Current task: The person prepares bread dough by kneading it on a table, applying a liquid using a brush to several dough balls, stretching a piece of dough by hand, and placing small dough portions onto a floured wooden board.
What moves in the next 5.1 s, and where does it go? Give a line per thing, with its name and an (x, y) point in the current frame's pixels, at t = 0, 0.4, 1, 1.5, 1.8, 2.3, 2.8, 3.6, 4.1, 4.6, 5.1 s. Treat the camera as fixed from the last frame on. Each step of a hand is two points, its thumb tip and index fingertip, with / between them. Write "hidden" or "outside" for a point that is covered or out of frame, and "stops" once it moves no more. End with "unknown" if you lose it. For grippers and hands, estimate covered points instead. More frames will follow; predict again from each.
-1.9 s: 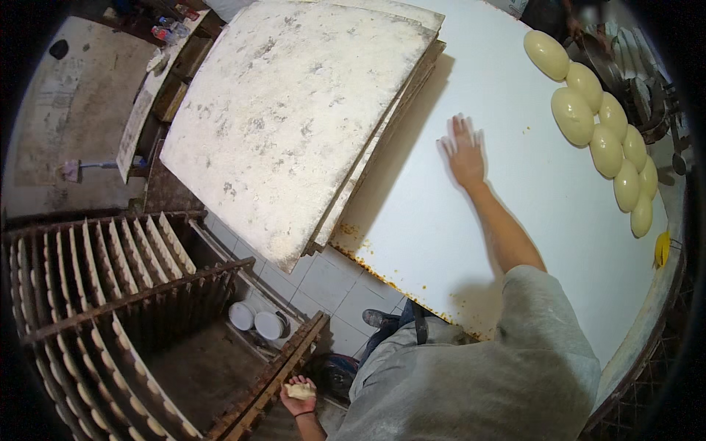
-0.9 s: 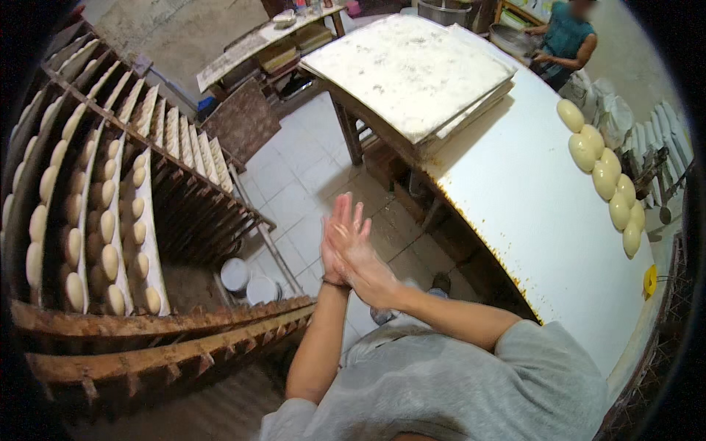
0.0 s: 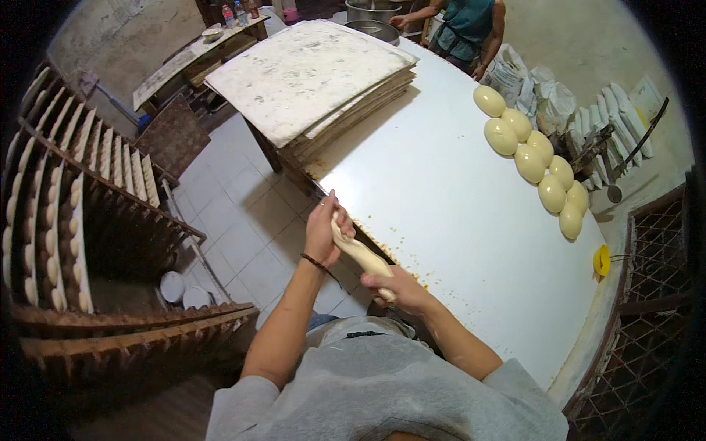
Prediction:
small elongated piece of dough: (363, 256) (431, 270) (403, 241) (389, 212) (391, 204) (402, 212) (399, 216) (394, 202) (406, 215) (404, 210) (407, 207)
left hand: (328, 195)/(334, 207) (448, 237)/(448, 226) (387, 238)/(383, 239) (376, 201)/(382, 199) (370, 204)/(382, 190) (383, 200)/(392, 194) (378, 194)/(384, 194) (376, 189)/(383, 182) (384, 196)/(389, 194) (376, 180)/(375, 181) (383, 184)/(385, 184)
right hand: (370, 273)/(370, 276) (429, 294)/(427, 288) (418, 249)/(418, 247) (399, 224)/(401, 218) (395, 219)/(405, 201) (400, 228)/(406, 217) (415, 229)/(415, 227) (406, 222)/(410, 216) (418, 230)/(419, 228) (421, 235)/(424, 238) (426, 236)/(424, 237)

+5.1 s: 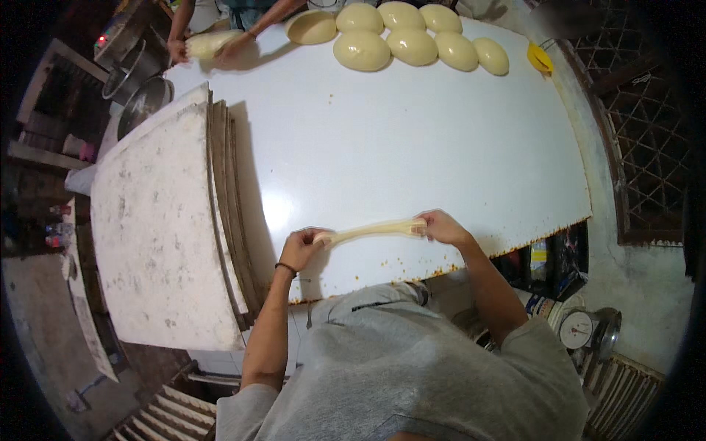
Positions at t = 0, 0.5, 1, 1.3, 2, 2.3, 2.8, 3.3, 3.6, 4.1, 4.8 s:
small elongated piece of dough: (372, 229) (371, 235) (371, 225) (366, 212) (272, 215) (273, 181) (259, 177) (251, 180) (257, 161) (252, 179) (260, 212)
left hand: (332, 239)/(331, 233) (305, 227)/(307, 223) (297, 231)/(300, 229) (299, 231)/(303, 230) (295, 281)/(294, 278) (285, 241)/(288, 241) (297, 192)/(269, 180) (299, 155)/(272, 142) (285, 153)/(260, 141) (279, 193)/(252, 185) (284, 254)/(270, 251)
right hand: (413, 233)/(410, 230) (432, 207)/(430, 209) (453, 212)/(450, 210) (451, 212)/(449, 212) (308, 127)/(309, 129) (280, 105)/(280, 106) (252, 142)/(254, 118) (289, 114)/(296, 100) (452, 176)/(455, 163) (515, 252)/(515, 246) (504, 253)/(503, 249)

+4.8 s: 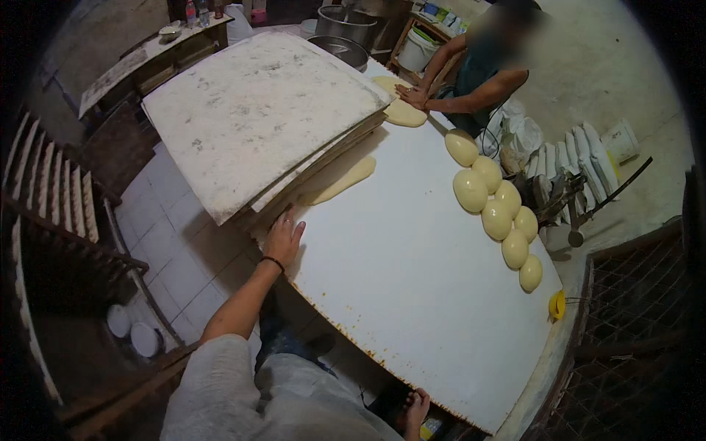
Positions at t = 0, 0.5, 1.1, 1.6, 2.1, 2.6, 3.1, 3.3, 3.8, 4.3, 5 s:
small elongated piece of dough: (340, 183) (340, 183) (326, 174) (327, 168) (328, 166) (336, 168) (357, 177) (349, 171) (354, 170) (347, 174) (364, 185)
left hand: (301, 226)/(291, 215) (215, 335)/(218, 338) (211, 289)/(215, 290) (182, 316)/(185, 320) (184, 314)/(189, 316) (182, 328)/(184, 329) (187, 321)/(189, 323) (180, 326)/(187, 326) (201, 353)/(206, 358) (215, 377)/(217, 377) (261, 318)/(259, 316)
right hand: (412, 395)/(413, 392) (306, 222)/(308, 218) (297, 215)/(299, 212) (294, 207)/(302, 201) (295, 205)/(299, 205) (302, 197)/(308, 197) (329, 199)/(334, 196) (330, 193)/(332, 191) (329, 196)/(329, 185) (322, 192)/(314, 189) (362, 227)/(360, 207)

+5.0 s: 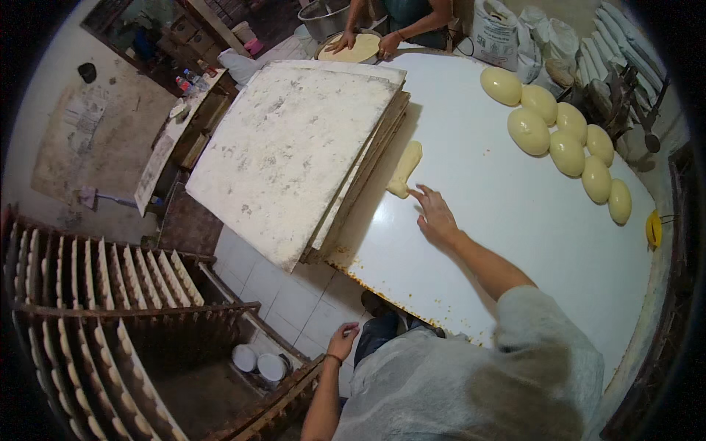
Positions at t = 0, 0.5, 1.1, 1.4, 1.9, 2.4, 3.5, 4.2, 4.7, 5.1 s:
small elongated piece of dough: (405, 170) (395, 165) (380, 163) (393, 164) stops
left hand: (354, 328)/(353, 326) (390, 191)/(380, 182) (374, 185)/(359, 180) (395, 187)/(372, 174) (386, 189)/(363, 184) (381, 196)/(373, 189) (384, 205)/(366, 184) (360, 340)/(349, 332) (450, 349)/(457, 335) (522, 378)/(502, 389)
right hand: (420, 213)/(409, 194) (514, 339)/(520, 327) (491, 376)/(498, 371) (507, 387)/(512, 383) (530, 397)/(535, 391) (530, 387)/(533, 381) (497, 384)/(502, 377) (485, 387)/(486, 385) (507, 366)/(498, 352) (533, 328)/(520, 301)

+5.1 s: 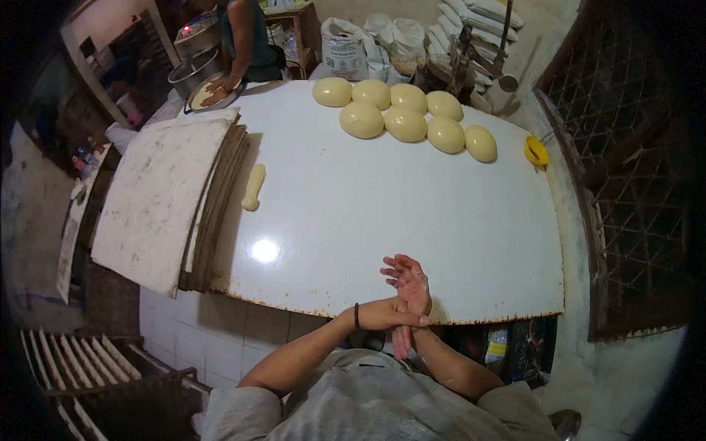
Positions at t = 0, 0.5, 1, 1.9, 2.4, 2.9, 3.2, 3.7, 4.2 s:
left hand: (420, 320)/(411, 341) (314, 268)/(307, 251) (312, 244)/(300, 219) (334, 281)/(326, 259) (346, 287)/(334, 258) (343, 291)/(344, 264) (348, 288)/(350, 265) stops
right hand: (408, 270)/(392, 254) (425, 273)/(437, 264) (433, 266)/(447, 251) (405, 274)/(418, 256) (405, 279)/(416, 260) (326, 282)/(328, 264) (321, 292)/(326, 281) (307, 312)/(312, 302) (370, 275)/(382, 254)

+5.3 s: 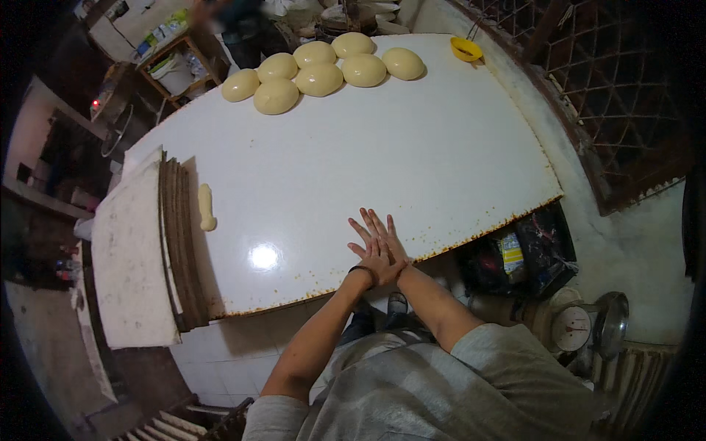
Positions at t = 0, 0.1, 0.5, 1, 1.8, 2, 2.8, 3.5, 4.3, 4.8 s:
left hand: (400, 262)/(386, 246) (399, 269)/(395, 266) (423, 273)/(422, 267) (392, 232)/(419, 217) (307, 206)/(331, 194) (283, 201)/(310, 189) (285, 188)/(315, 189) (321, 223)/(314, 208) (376, 268)/(378, 254) (563, 439)/(581, 422)
right hand: (350, 247)/(350, 219) (363, 247)/(365, 220) (377, 251)/(366, 236) (464, 223)/(438, 218) (359, 283)/(361, 283) (328, 295)/(332, 298) (301, 315)/(281, 310) (360, 235)/(363, 223) (386, 248)/(393, 224) (404, 258)/(400, 236)

